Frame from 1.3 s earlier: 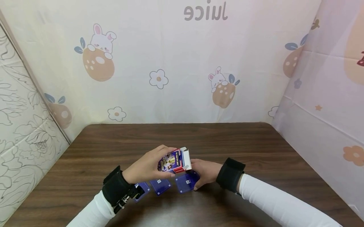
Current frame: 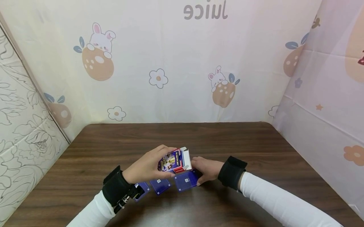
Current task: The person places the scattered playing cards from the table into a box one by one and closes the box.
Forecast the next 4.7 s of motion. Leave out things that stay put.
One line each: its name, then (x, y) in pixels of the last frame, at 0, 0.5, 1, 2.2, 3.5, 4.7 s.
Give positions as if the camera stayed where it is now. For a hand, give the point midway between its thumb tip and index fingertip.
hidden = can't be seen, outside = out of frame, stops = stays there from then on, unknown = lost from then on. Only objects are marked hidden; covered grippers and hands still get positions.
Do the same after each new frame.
blue-backed playing card: (187, 180) (187, 179) (189, 175) (206, 160) (193, 167) (175, 162)
left hand: (181, 163) (181, 163) (181, 164) (179, 166) (186, 169) (180, 168)
right hand: (198, 178) (197, 177) (201, 170) (220, 153) (207, 160) (197, 148)

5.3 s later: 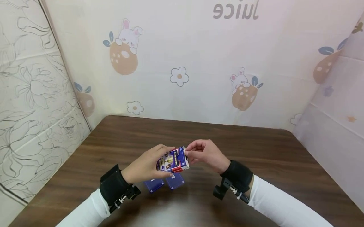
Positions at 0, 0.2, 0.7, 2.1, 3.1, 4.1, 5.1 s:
purple and red card box: (170, 161) (165, 161) (153, 159) (156, 156) (161, 156) (164, 156) (172, 156)
blue-backed playing card: (168, 154) (168, 154) (168, 154) (168, 153) (184, 131) (185, 148) (176, 154)
left hand: (179, 163) (175, 163) (161, 161) (164, 157) (169, 158) (173, 157) (181, 157)
right hand: (191, 153) (185, 154) (178, 160) (177, 156) (203, 132) (203, 145) (193, 156)

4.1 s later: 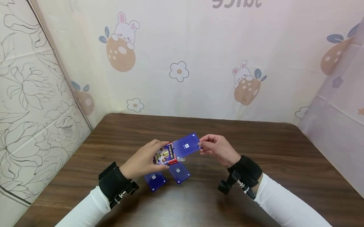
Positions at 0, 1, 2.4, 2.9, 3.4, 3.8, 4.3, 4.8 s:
purple and red card box: (165, 155) (172, 155) (178, 156) stops
blue-backed playing card: (187, 146) (178, 153) (181, 154) (181, 154) (184, 153) (186, 153) (182, 154) (180, 155)
left hand: (173, 156) (182, 156) (187, 157) stops
right hand: (205, 144) (195, 154) (198, 155) (199, 155) (202, 154) (204, 153) (199, 157) (198, 152)

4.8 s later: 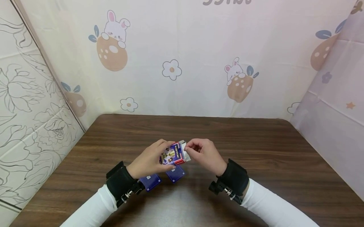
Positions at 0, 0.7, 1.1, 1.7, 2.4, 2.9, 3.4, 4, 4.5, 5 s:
purple and red card box: (172, 154) (168, 147) (169, 148) (169, 150) (172, 151) (172, 151) (172, 151) (173, 153) (174, 155) (177, 156)
blue-backed playing card: (174, 171) (173, 170) (173, 170) (178, 168) (182, 170) (182, 170) (186, 162) (200, 147) (201, 143) (200, 149)
left hand: (180, 156) (175, 149) (176, 150) (176, 152) (179, 153) (179, 153) (179, 154) (180, 156) (183, 157) (185, 157)
right hand: (191, 150) (183, 173) (178, 178) (183, 170) (188, 170) (187, 168) (196, 160) (212, 143) (215, 139) (212, 144)

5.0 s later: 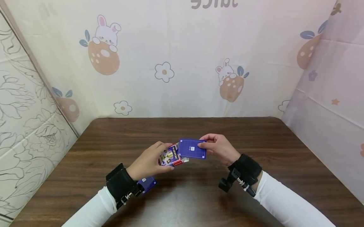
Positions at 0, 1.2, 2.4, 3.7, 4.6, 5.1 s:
purple and red card box: (170, 156) (171, 158) (174, 161) (175, 162) (173, 161) (168, 155)
blue-backed playing card: (192, 149) (192, 155) (186, 158) (179, 160) (174, 159) (170, 153)
left hand: (179, 157) (179, 160) (184, 162) (185, 163) (182, 162) (177, 157)
right hand: (205, 144) (202, 149) (199, 152) (197, 157) (197, 150) (187, 159)

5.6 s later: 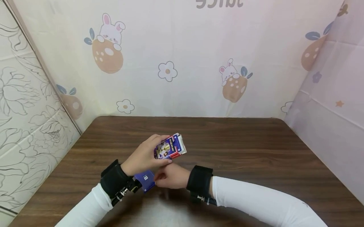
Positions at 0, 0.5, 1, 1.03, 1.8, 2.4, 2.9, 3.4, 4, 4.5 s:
purple and red card box: (167, 148) (163, 147) (168, 149) (169, 149) (180, 153) (179, 153) (178, 153) (177, 154) (180, 156) (180, 158)
blue-backed playing card: (169, 146) (166, 145) (170, 147) (171, 147) (182, 152) (182, 152) (180, 152) (180, 153) hidden hidden
blue-backed playing card: (146, 178) (145, 179) (159, 181) (162, 181) (193, 183) (195, 181) (195, 176) (211, 146) (204, 149) (200, 155)
left hand: (176, 150) (172, 148) (177, 151) (177, 151) (188, 156) (188, 156) (186, 156) (185, 157) (188, 158) (189, 160)
right hand: (160, 182) (151, 184) (166, 190) (168, 190) (201, 190) (208, 184) (210, 174) (227, 147) (220, 148) (215, 153)

